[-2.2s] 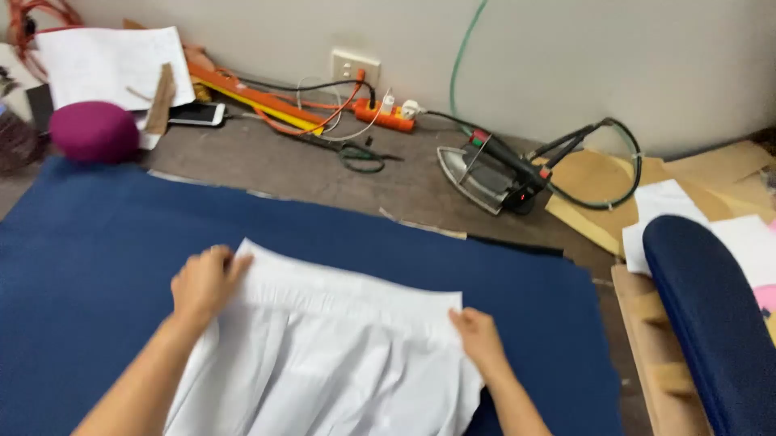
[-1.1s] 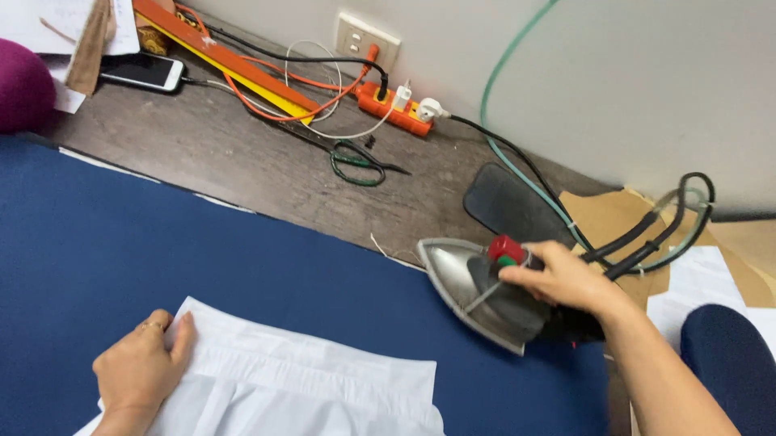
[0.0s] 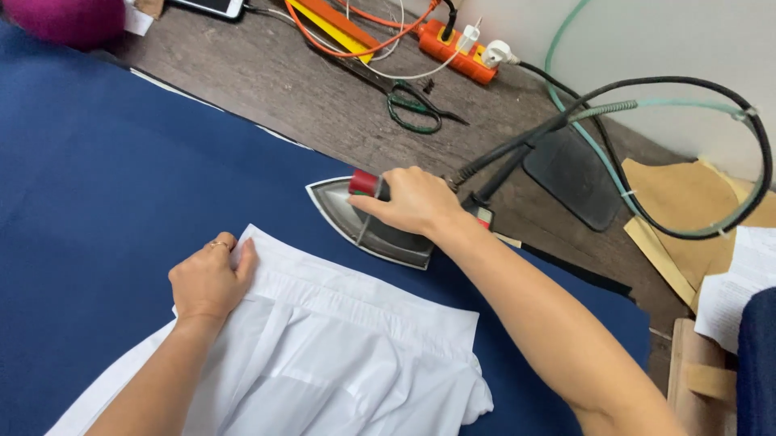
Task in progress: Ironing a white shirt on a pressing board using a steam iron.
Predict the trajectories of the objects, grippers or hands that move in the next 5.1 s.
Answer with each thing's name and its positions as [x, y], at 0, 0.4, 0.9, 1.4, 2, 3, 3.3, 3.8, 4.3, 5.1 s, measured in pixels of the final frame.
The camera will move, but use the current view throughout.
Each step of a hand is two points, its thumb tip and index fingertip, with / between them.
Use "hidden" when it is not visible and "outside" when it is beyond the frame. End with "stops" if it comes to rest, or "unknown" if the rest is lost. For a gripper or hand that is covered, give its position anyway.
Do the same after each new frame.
white shirt: [315, 363] [306, 370] [307, 362] [306, 366] [294, 376] [292, 383] [299, 381] [298, 399] [300, 381] [309, 351]
steam iron with black handle: [388, 220] [536, 319] outside [568, 333] [431, 311] [446, 317] [417, 304] [266, 283] [427, 313] [564, 242]
left hand: [248, 244]/[231, 258] [243, 241]/[224, 260] [239, 236]/[224, 253] [242, 237]/[223, 257] [190, 306]/[170, 319] [163, 305]/[155, 339] [168, 306]/[157, 338] [162, 304]/[153, 336] [164, 299]/[156, 330] [165, 304]/[159, 338]
right hand: [350, 193]/[392, 209] [521, 288]/[553, 317] [566, 416]/outside [557, 298]/[587, 334] [405, 307]/[439, 295] [429, 314]/[459, 304] [399, 301]/[431, 285] [223, 268]/[277, 264] [404, 304]/[437, 303] [565, 195]/[582, 227]

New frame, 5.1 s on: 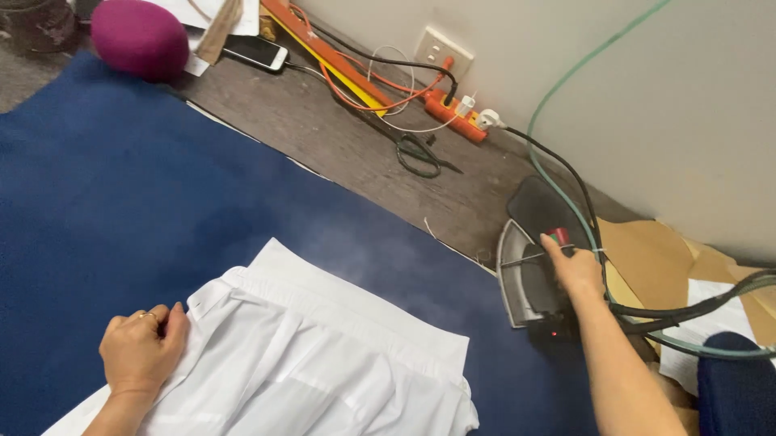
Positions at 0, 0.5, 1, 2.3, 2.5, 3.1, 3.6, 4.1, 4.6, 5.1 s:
white shirt: [303, 369] [296, 367] [291, 376] outside outside outside outside outside outside [282, 420]
steam iron with black handle: [543, 279] [544, 254] [542, 238] stops
left hand: [173, 310]/[162, 343] [172, 311]/[159, 343] [181, 308]/[173, 328] outside outside outside outside outside outside [237, 256]/[231, 251]
right hand: [543, 236]/[559, 266] [551, 215]/[561, 249] [549, 199]/[578, 220] outside unknown

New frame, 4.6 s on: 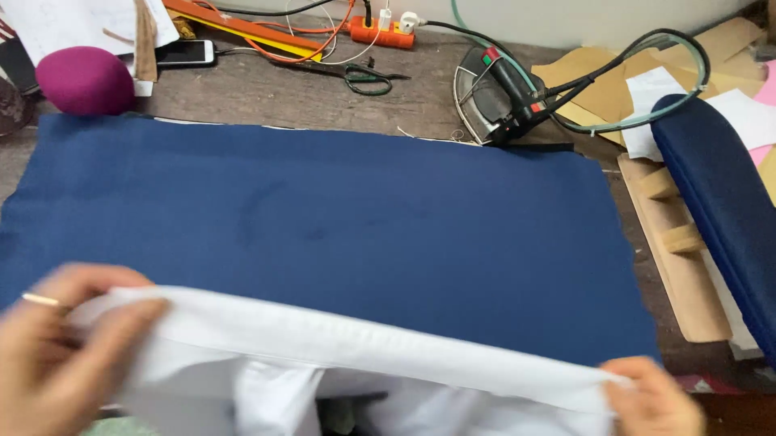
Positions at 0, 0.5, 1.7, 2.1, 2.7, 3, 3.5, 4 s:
white shirt: [358, 381] [370, 314] [370, 302] [369, 299] [361, 298] [358, 303] [359, 307] [351, 316]
steam iron with black handle: [500, 97] [500, 97] [497, 104] [481, 172] [445, 214] [457, 215] [402, 214] [347, 207]
left hand: [160, 307]/[157, 301] [272, 215]/[265, 216] [282, 221]/[274, 226] [285, 216]/[276, 223] [279, 216]/[271, 224] [278, 216]/[270, 226] [282, 219]/[268, 233] [229, 241]/[238, 276]
right hand: [606, 383]/[604, 373] [467, 243]/[468, 243] [483, 62]/[496, 88] [474, 165]/[476, 169] [428, 224]/[445, 222] [444, 224]/[461, 223] [380, 222]/[412, 218] [313, 212]/[352, 210]

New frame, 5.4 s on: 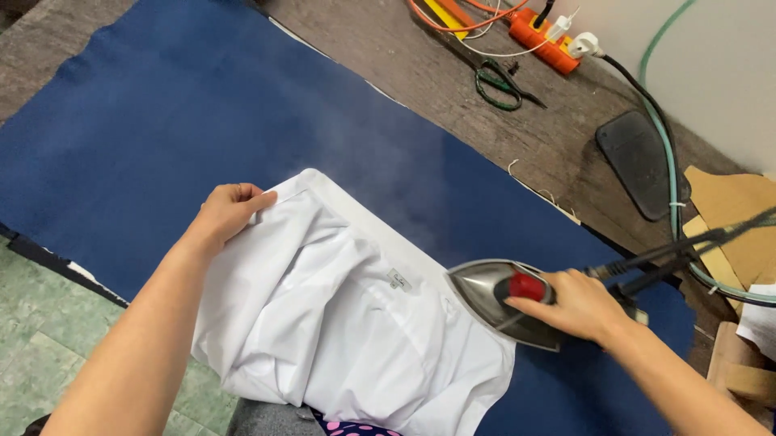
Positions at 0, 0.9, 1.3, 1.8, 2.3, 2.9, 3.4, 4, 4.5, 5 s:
white shirt: [352, 321] [359, 320] [350, 305] [340, 289] [352, 298] [344, 352] outside outside outside outside
steam iron with black handle: [527, 305] [424, 240] [594, 294] [631, 205] stops
left hand: [276, 200]/[270, 211] [273, 192]/[269, 200] [274, 195]/[266, 213] [272, 193]/[264, 211] [270, 193]/[271, 194] [327, 250]/[344, 240] outside outside outside unknown
right hand: [508, 303]/[538, 311] [388, 211]/[434, 231] [582, 250]/[597, 287] [637, 166]/[649, 187] [493, 198]/[488, 194] [383, 294]/[377, 289] outside/[442, 433] outside outside outside

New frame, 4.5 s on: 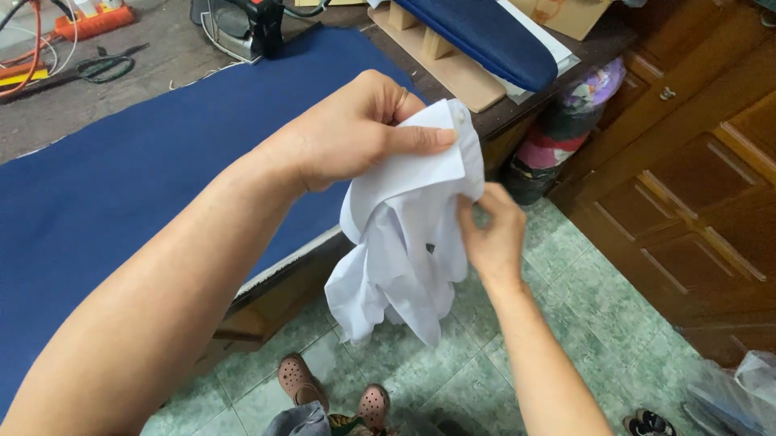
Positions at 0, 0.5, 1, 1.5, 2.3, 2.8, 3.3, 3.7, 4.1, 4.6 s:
white shirt: [406, 224] [420, 211] [431, 167] [389, 53] outside [39, 59] [6, 14] [170, 198] [169, 212] [174, 200]
left hand: [455, 139]/[421, 168] [486, 85]/[452, 115] unknown
right hand: [464, 196]/[458, 198] [494, 250]/[492, 245] [500, 291]/[512, 276] [319, 226]/[338, 206] [153, 55]/[161, 39] [247, 27]/[251, 27] [365, 30]/[356, 38] [373, 175]/[370, 181] [301, 120]/[308, 115] [250, 123]/[253, 112]

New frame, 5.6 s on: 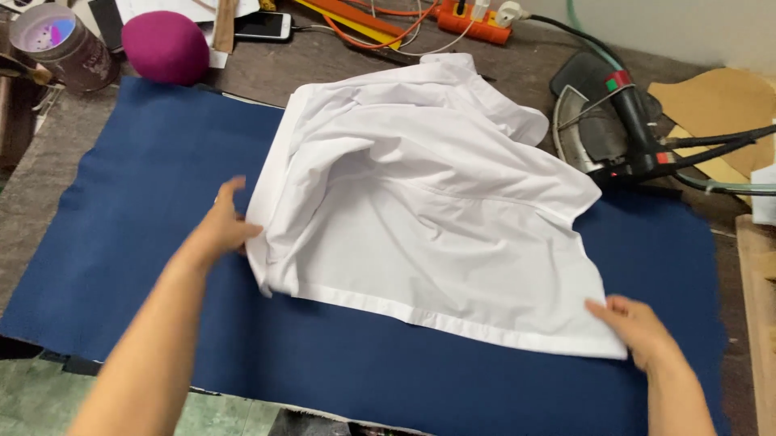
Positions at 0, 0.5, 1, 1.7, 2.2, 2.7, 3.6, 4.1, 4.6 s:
white shirt: [424, 206] [411, 159] [396, 248] [409, 197] [421, 187] [405, 194] [411, 220] [403, 218] [403, 217]
left hand: [253, 227]/[247, 186] [120, 130]/[100, 125] [219, 282]/[207, 249] [400, 180]/[401, 168] [258, 233]/[230, 235] [217, 185]/[215, 182] [257, 266]/[247, 238] [416, 237]/[407, 201] [434, 254]/[432, 219]

